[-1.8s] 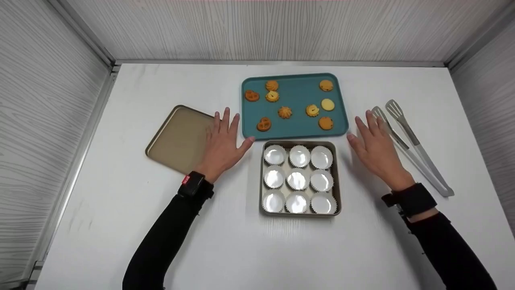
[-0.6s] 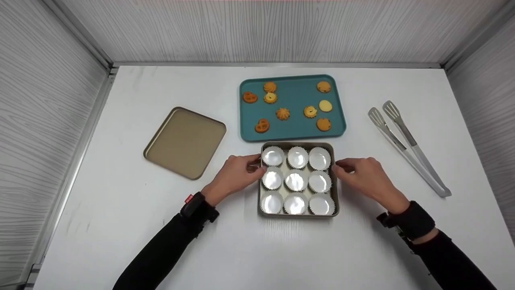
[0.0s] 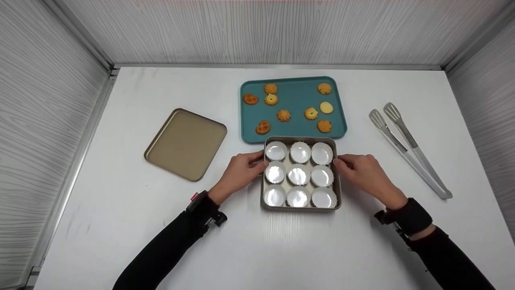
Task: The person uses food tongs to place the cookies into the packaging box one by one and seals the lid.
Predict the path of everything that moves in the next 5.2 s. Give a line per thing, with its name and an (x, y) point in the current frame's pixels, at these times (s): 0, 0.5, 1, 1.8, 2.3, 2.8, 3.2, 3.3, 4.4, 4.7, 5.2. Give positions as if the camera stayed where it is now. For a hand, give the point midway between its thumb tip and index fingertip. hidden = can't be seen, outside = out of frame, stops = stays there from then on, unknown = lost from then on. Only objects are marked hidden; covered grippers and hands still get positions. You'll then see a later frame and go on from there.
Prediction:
metal food tongs: (410, 151) (410, 151) (410, 151) (410, 151) (409, 146) (411, 143) (402, 137) (398, 136) (353, 129) stops
right hand: (336, 163) (330, 155) (341, 145) (400, 131) (398, 142) (402, 140) (395, 132) (390, 130) (343, 125) stops

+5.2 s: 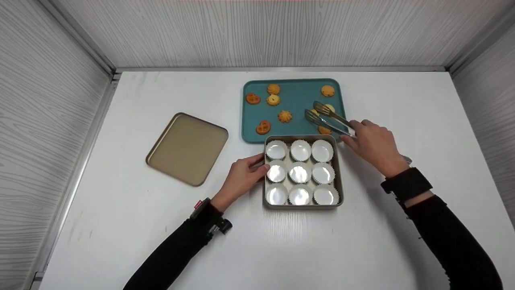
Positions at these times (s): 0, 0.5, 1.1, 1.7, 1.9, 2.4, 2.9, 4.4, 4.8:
metal food tongs: (354, 132) (355, 133) (358, 135) (353, 140) (348, 145) (337, 154) (330, 159) (368, 140) (378, 143)
yellow ring-shaped cookie: (315, 114) (318, 113) (321, 111) (308, 117) (301, 121) (284, 137) (278, 147) (274, 153) (274, 153)
right hand: (343, 130) (344, 132) (345, 130) (339, 137) (335, 139) (324, 150) (317, 157) (356, 136) (365, 138)

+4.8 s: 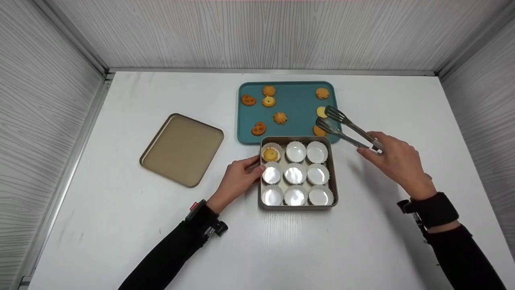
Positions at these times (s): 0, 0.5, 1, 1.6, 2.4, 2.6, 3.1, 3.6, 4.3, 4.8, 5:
metal food tongs: (372, 145) (371, 147) (368, 146) (367, 145) (370, 145) (370, 145) (364, 153) (356, 161) (346, 163) stops
orange-brown round cookie: (319, 130) (319, 130) (320, 128) (324, 126) (329, 121) (327, 121) (314, 128) (303, 143) (296, 150) (294, 154) (294, 154)
right hand: (359, 140) (359, 143) (357, 144) (354, 144) (359, 142) (359, 142) (353, 151) (345, 157) (336, 160) (335, 160) (338, 155)

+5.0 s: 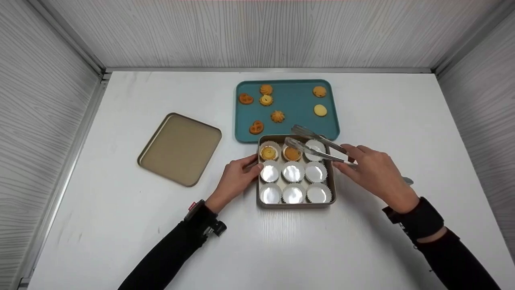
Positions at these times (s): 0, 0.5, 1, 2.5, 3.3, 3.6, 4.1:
metal food tongs: (344, 157) (358, 143) (364, 141) (356, 132) (356, 131) (354, 132) (356, 126)
smooth pale yellow cookie: (320, 110) (320, 110) (320, 110) (315, 110) (309, 115) stops
right hand: (335, 153) (347, 139) (354, 138) (346, 129) (345, 130) (344, 129) (343, 126)

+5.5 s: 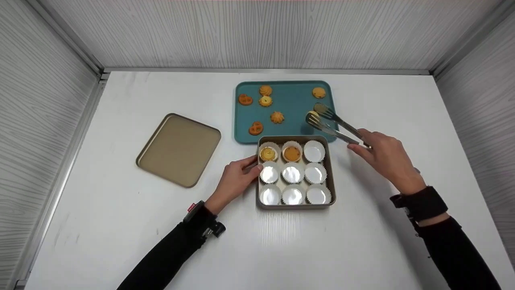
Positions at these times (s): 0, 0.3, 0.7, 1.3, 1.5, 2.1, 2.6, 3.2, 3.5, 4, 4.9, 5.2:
metal food tongs: (361, 142) (364, 147) (370, 152) (373, 162) (370, 162) (368, 162) (367, 144) (362, 127) (358, 120) (353, 115) stops
smooth pale yellow cookie: (313, 117) (312, 124) (316, 133) (316, 147) (315, 150) (312, 154) stops
right hand: (349, 138) (352, 144) (359, 150) (360, 158) (358, 159) (354, 157) (354, 138) (353, 122) (350, 115) (346, 113) (342, 116) (344, 118)

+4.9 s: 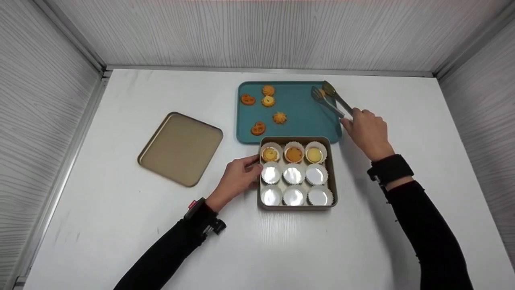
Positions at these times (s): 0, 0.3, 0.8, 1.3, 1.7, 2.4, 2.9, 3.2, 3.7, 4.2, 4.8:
metal food tongs: (353, 119) (356, 120) (360, 128) (361, 142) (363, 149) (354, 165) (344, 174) (335, 179) (330, 179) (325, 179) (343, 167)
golden ridged cookie: (323, 92) (327, 92) (327, 96) (322, 106) (316, 116) (298, 135) (282, 154) (276, 165) (273, 171) (269, 174) (269, 176)
right hand: (345, 117) (347, 119) (351, 126) (351, 135) (353, 145) (345, 160) (333, 173) (329, 176) (322, 178) (319, 178) (334, 163)

